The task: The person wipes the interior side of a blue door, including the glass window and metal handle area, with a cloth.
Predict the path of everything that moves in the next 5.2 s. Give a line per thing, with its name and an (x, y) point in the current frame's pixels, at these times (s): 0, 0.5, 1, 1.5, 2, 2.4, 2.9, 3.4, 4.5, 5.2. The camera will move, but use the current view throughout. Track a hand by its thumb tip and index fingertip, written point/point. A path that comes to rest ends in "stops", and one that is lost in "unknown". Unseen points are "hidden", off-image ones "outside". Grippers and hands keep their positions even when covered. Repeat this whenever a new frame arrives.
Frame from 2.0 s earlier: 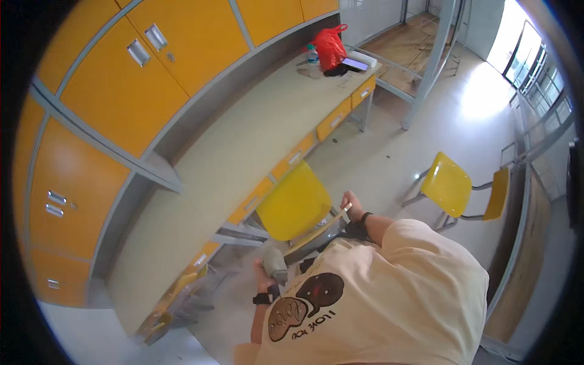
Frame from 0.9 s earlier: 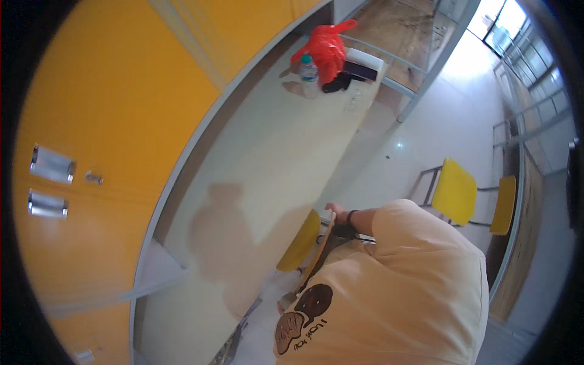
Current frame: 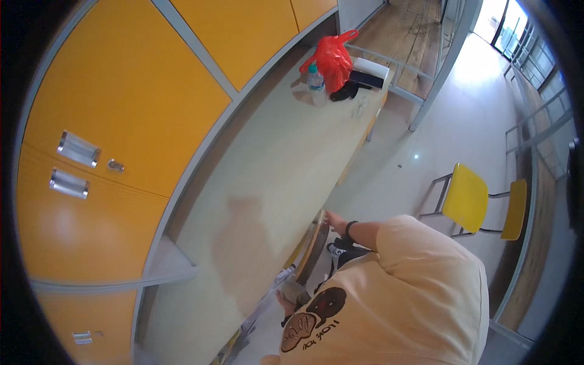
yellow chair with metal frame: (474, 201) (474, 201) (474, 201) (474, 201) (474, 201) (474, 201) (474, 201) (472, 204) (463, 195) (459, 184)
gray-green cloth: (292, 294) (301, 296) (321, 275) (412, 261) (483, 246) (489, 228) (485, 228) (486, 243) (488, 213) (488, 213)
left hand: (275, 289)/(290, 283) (280, 291)/(298, 287) (307, 273)/(319, 273) (411, 251)/(417, 252) (490, 240)/(493, 250) (492, 221)/(491, 230) (486, 218)/(485, 226) (485, 243)/(486, 241) (482, 214)/(485, 207) (480, 209)/(479, 202)
right hand: (324, 210)/(323, 215) (407, 244)/(406, 249) (426, 295)/(426, 294) (460, 313)/(458, 313) (495, 294)/(491, 294) (523, 256)/(517, 254) (521, 204)/(512, 205) (507, 177)/(500, 181) (484, 156)/(483, 157) (487, 149)/(479, 157)

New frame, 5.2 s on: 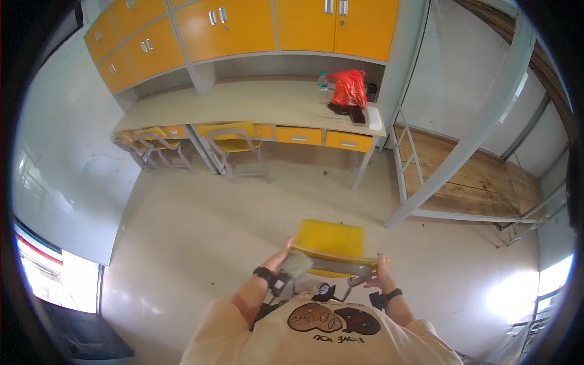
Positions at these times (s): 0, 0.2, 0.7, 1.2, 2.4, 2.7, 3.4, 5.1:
yellow chair with metal frame: (330, 249) (330, 248) (333, 239) (302, 219) (306, 178) (307, 172) (300, 163) (300, 167)
gray-green cloth: (296, 266) (291, 265) (296, 250) (255, 227) (263, 183) (266, 177) (257, 164) hidden
left hand: (290, 236)/(305, 247) (289, 233)/(296, 249) (305, 222)/(300, 237) (255, 204)/(259, 216) (270, 163)/(271, 172) (272, 159)/(272, 168) (265, 149)/(266, 158) (270, 143)/(270, 150)
right hand: (380, 254)/(372, 264) (375, 254)/(372, 263) (397, 237)/(394, 240) (352, 198)/(348, 209) (367, 181)/(358, 186) (365, 170)/(353, 178) (353, 157)/(343, 164) (354, 161)/(346, 166)

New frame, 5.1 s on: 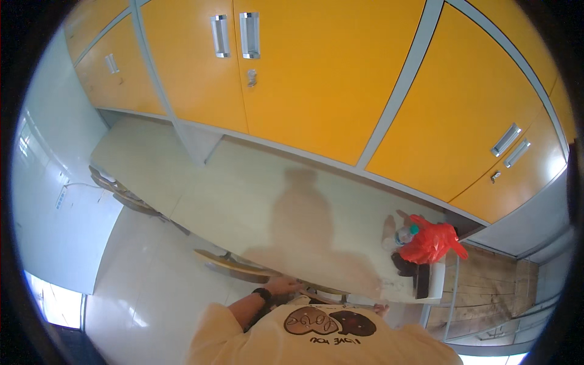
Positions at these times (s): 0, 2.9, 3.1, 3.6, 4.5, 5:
gray-green cloth: hidden (137, 307) (107, 297) (94, 320) (61, 297) hidden
right hand: (390, 302)/(380, 304) (131, 304)/(132, 303) (103, 294)/(103, 292) (93, 318)/(92, 318) (59, 295)/(60, 296) unknown

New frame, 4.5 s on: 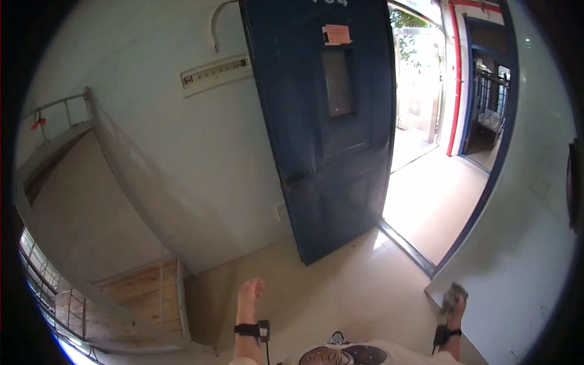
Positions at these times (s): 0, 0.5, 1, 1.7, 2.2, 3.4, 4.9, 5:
gray-green cloth: (453, 297) (327, 240) (374, 164) (363, 106) (370, 101) (386, 107) (378, 78) (370, 82)
left hand: (255, 282)/(260, 282) (226, 240)/(229, 239) (259, 170)/(254, 171) (230, 192)/(222, 195) (251, 197)/(240, 202) (271, 204)/(269, 210) (272, 199)/(270, 203) (271, 200)/(269, 204)
right hand: (456, 294)/(454, 290) (336, 234)/(332, 231) (379, 162)/(382, 160) (353, 116)/(359, 106) (361, 110)/(365, 100) (381, 109)/(389, 102) (368, 84)/(375, 74) (360, 91)/(366, 79)

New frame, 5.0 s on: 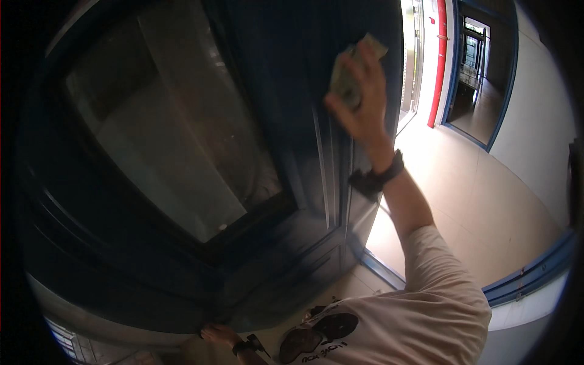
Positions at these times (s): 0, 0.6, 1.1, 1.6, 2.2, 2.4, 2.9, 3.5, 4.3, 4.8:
gray-green cloth: (354, 73) (340, 59) (349, 135) (351, 127) (338, 94) (365, 115) (374, 37) (380, 65) outside (352, 63)
left hand: (210, 324)/(210, 325) (211, 323)/(212, 324) (213, 320)/(213, 320) (213, 320)/(212, 319) (274, 281)/(265, 279) (301, 232)/(288, 228) (308, 189)/(283, 191) (296, 199)/(283, 192) (310, 192)/(301, 188) (304, 202)/(283, 196)
right hand: (324, 103)/(341, 67) (322, 88)/(320, 56) (323, 160)/(328, 137) (353, 158)/(336, 155) (332, 129)/(323, 113) (372, 145)/(357, 145) (348, 63)/(358, 33) (368, 92)/(369, 68) (318, 6)/outside (358, 90)/(345, 86)

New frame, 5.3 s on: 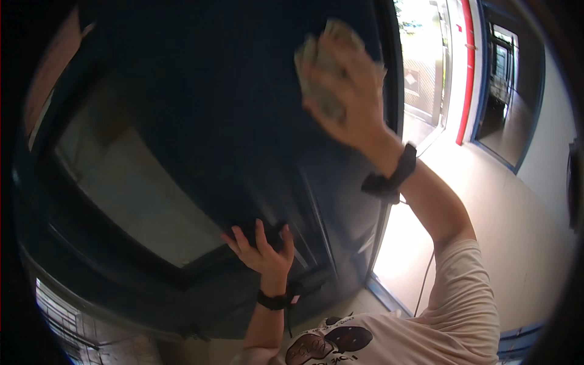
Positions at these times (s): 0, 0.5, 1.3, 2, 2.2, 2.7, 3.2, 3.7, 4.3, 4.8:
gray-green cloth: (332, 73) (344, 173) (363, 217) (361, 222) (385, 181) (368, 216) (325, 228) (375, 176) (369, 228) (365, 239)
left hand: (287, 226)/(258, 218) (281, 227)/(262, 219) (286, 212)/(271, 200) (282, 217)/(271, 205) (290, 241)/(279, 229) (292, 242)/(281, 228) (288, 243)/(277, 229) (287, 246)/(275, 233) (281, 243)/(270, 231) (331, 261)/(311, 244)
right hand: (314, 102)/(310, 71) (334, 191)/(324, 181) (352, 225)/(351, 214) (354, 231)/(349, 219) (364, 189)/(377, 170) (355, 226)/(349, 219) (322, 243)/(308, 233) (348, 196)/(359, 177) (365, 243)/(354, 235) (357, 245)/(358, 228)

